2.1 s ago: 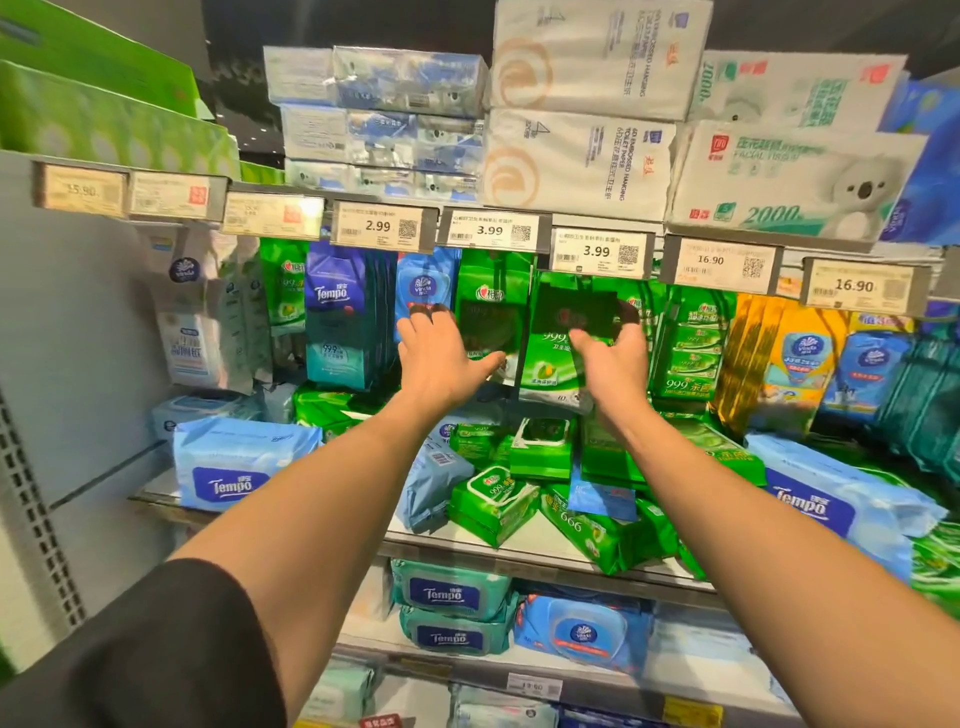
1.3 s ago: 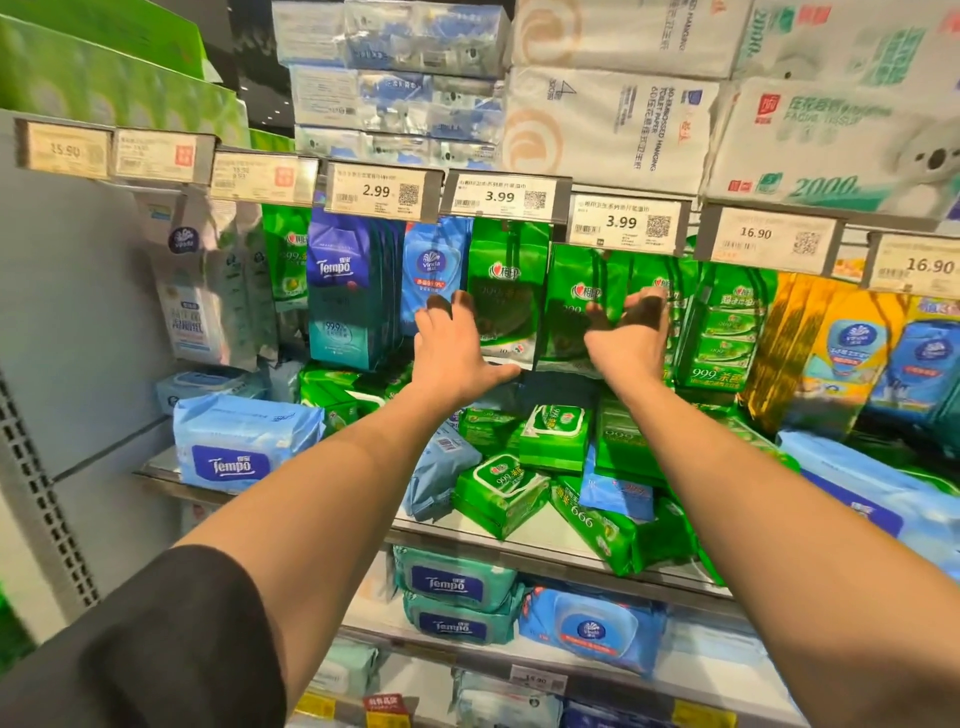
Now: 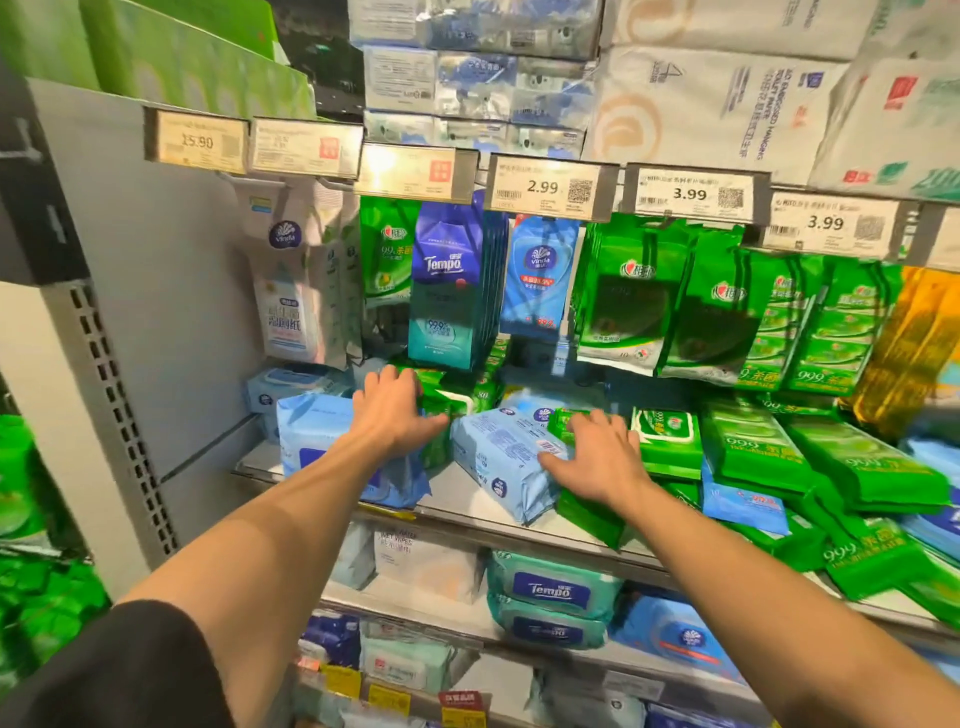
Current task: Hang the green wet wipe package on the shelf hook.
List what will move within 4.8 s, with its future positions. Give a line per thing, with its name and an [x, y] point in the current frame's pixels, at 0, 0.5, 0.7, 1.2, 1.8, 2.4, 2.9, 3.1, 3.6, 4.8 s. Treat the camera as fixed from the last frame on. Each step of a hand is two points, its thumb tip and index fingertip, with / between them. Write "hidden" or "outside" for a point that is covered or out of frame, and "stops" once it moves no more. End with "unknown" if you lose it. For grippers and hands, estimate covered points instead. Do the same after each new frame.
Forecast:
green mini wet wipe multipack: [751, 444] [751, 444] [751, 444] [754, 432] [763, 463] [942, 455] outside outside outside outside
left hand: [448, 416]/[417, 396] [566, 440]/[559, 416] [631, 448]/[624, 419] [707, 468]/[693, 431] [707, 475]/[690, 438] [722, 477]/[705, 441] [784, 469]/[763, 431] [811, 472]/[791, 427] [800, 458]/[777, 412] [820, 487]/[797, 433]
right hand: [539, 450]/[568, 427] [638, 461]/[684, 419] [691, 452]/[745, 433] [707, 452]/[767, 432] [720, 488]/[782, 447] [851, 488]/outside outside outside [934, 439]/outside outside

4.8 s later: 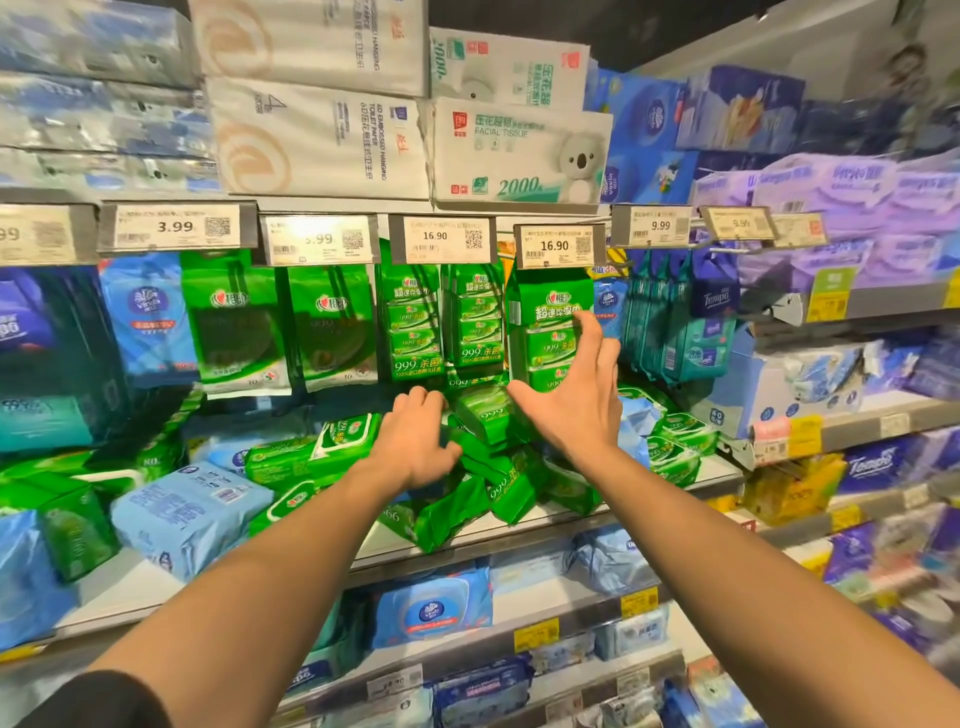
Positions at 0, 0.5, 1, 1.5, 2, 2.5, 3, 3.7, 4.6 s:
green mini wet wipe multipack: [550, 339] [528, 341] [552, 347] [545, 334] [521, 317] [505, 300] [488, 301] stops
green mini wet wipe multipack: [492, 416] [492, 416] [492, 416] [492, 416] [492, 416] [492, 416] [492, 416] [499, 423] [443, 346]
left hand: [459, 443]/[442, 403] [433, 436]/[416, 407] [442, 442]/[423, 414] [460, 449]/[442, 411] [440, 431]/[419, 400] [430, 430]/[408, 409] [425, 431]/[405, 412] [464, 440]/[444, 409] [435, 437]/[409, 424]
right hand: [513, 383]/[575, 314] [492, 383]/[546, 321] [514, 389]/[576, 325] [514, 379]/[574, 309] [483, 361]/[538, 323] [472, 346]/[514, 302] [451, 344]/[489, 300] [468, 413]/[500, 360] [409, 357]/[471, 299]

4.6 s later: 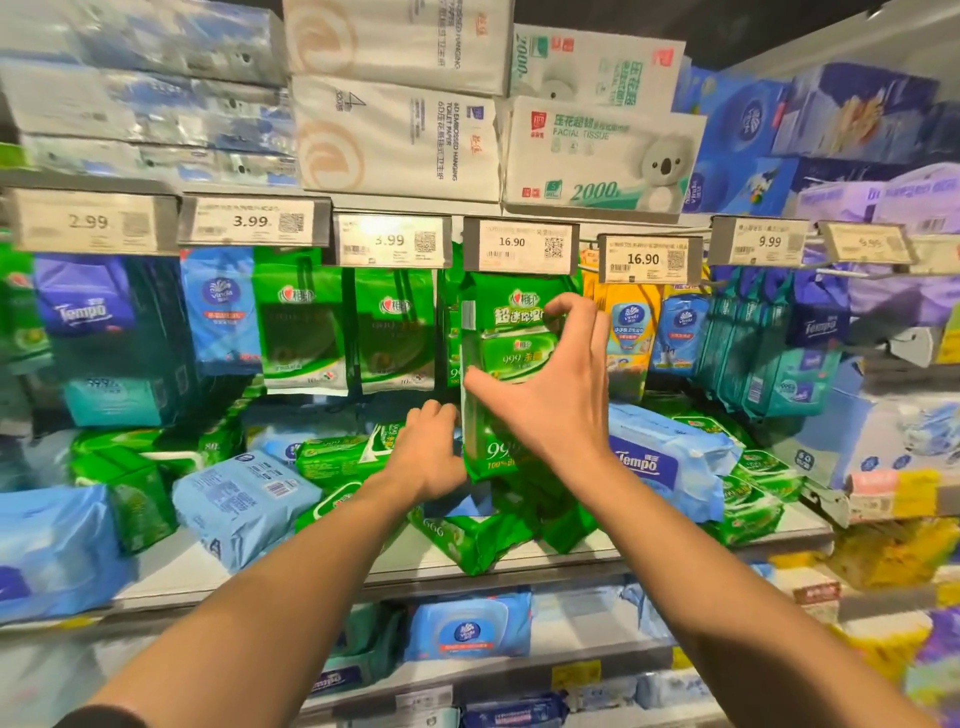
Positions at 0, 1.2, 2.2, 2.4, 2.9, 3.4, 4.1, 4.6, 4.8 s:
green mini wet wipe multipack: [518, 368] [522, 363] [502, 351] [506, 355] [526, 365] [502, 350] [491, 327] [480, 329] [480, 329]
left hand: [488, 453]/[461, 435] [457, 456]/[438, 420] [448, 457]/[410, 436] [452, 443]/[401, 415] [469, 473]/[427, 414] [441, 472]/[397, 417] [429, 488]/[381, 430] [469, 481]/[410, 423] [503, 483]/[444, 421]
right hand: [473, 371]/[545, 313] [481, 372]/[550, 320] [459, 364]/[521, 332] [468, 357]/[532, 314] [484, 368]/[550, 316] [459, 357]/[524, 315] [455, 337]/[512, 294] [479, 430]/[519, 410] [488, 448]/[514, 439]

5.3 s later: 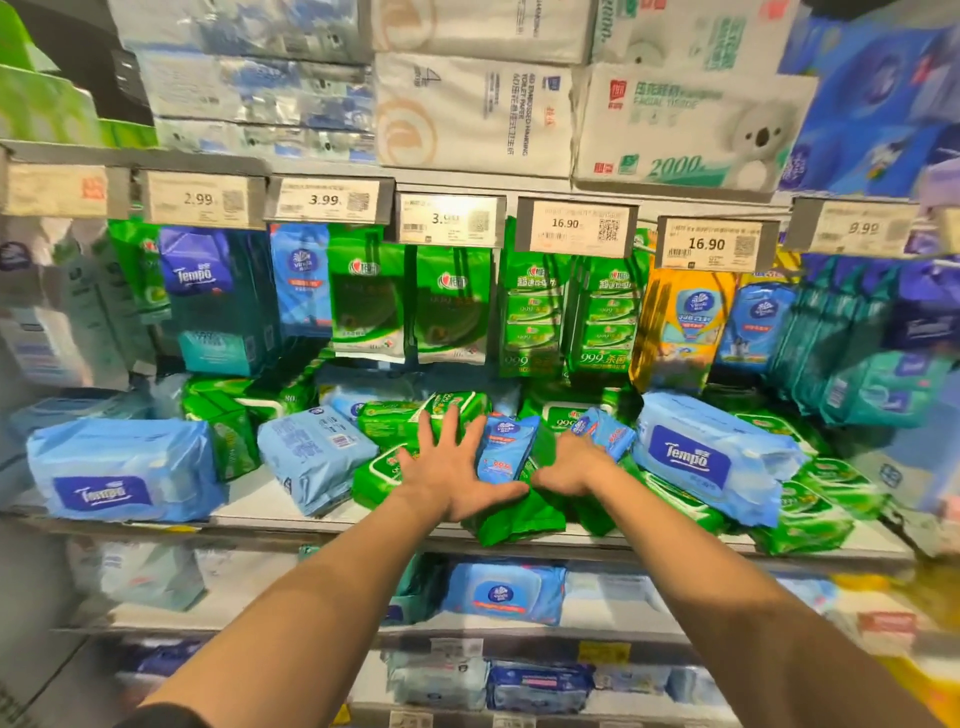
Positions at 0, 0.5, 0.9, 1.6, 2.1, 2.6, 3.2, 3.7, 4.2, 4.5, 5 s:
green 99.9% wet wipe pack: [555, 458] [573, 464] [615, 417] [650, 397] [721, 374] [709, 385] [696, 388] [733, 406] [729, 394] [691, 366] [664, 330]
left hand: [528, 488]/[482, 414] [525, 486]/[486, 412] [549, 488]/[525, 410] [558, 435]/[522, 369] [587, 462]/[553, 392] [585, 451]/[558, 382] [579, 451]/[553, 385] [578, 457]/[550, 393] [582, 455]/[555, 391] [573, 451]/[544, 388] [558, 438]/[523, 380]
right hand: [534, 471]/[560, 453] [590, 443]/[613, 456] [646, 471]/[626, 449] [629, 417]/[625, 381] [666, 406]/[650, 355] [662, 374]/[644, 345] [641, 380]/[628, 360] [662, 381]/[637, 355] [663, 360]/[637, 345] [624, 354]/[617, 351] [612, 321]/[657, 304]

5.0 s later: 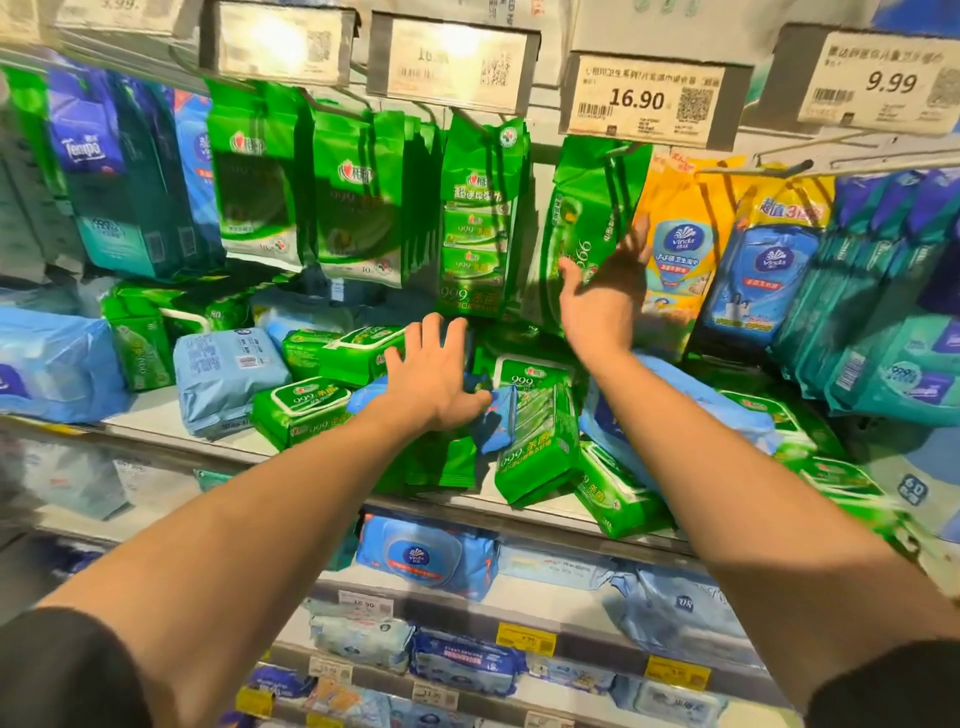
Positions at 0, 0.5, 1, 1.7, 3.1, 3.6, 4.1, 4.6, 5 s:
green mini wet wipe multipack: [537, 443] [537, 443] [537, 443] [530, 451] [509, 270] [431, 235] [462, 234] [469, 230] [471, 226]
left hand: [489, 390]/[460, 318] [498, 388]/[472, 316] [492, 397]/[467, 324] [474, 408]/[443, 333] [484, 433]/[457, 339] [416, 416]/[385, 339] [421, 405]/[395, 324] [416, 390]/[392, 316] [419, 391]/[394, 327]
right hand: [569, 254]/[633, 239] [521, 319]/[598, 202] [545, 321]/[602, 216] [488, 484]/[528, 380] [445, 356]/[520, 204] [370, 314]/[446, 166] [414, 302]/[475, 235] [426, 302]/[479, 205] [426, 299]/[481, 205]

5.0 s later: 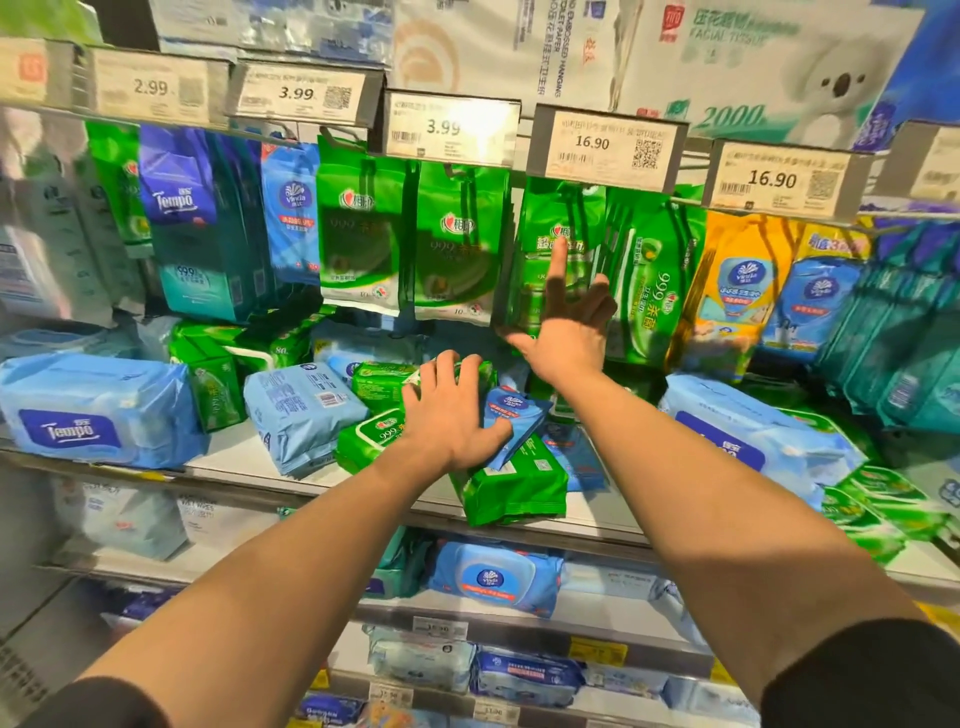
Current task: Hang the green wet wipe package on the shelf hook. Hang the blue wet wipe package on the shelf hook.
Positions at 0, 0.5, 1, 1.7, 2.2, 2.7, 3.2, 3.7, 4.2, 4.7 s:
small blue wet wipe pack: [510, 422] [510, 422] [496, 416] [646, 383] [748, 370] [780, 387] [677, 366] [313, 288] [89, 224] [102, 195]
small blue wet wipe pack: [576, 456] [576, 456] [576, 456] [576, 456] [560, 431] [570, 418] [582, 401] [187, 306] outside outside
left hand: [508, 422]/[474, 360] [494, 405]/[464, 355] [398, 412]/[379, 376] [619, 428]/[556, 387] [604, 488]/[563, 444] [631, 437]/[589, 408] [602, 419]/[557, 389] [246, 362]/[227, 329] [34, 334]/[4, 293] [40, 300]/outside
right hand: [503, 332]/[562, 247] [530, 400]/[564, 370] [453, 440]/[498, 405] [643, 425]/[663, 372] [716, 409]/[758, 366] [746, 404]/[787, 374] [637, 393]/[688, 353] [303, 348]/[351, 291] [94, 303]/[146, 251] [105, 231]/[133, 237]

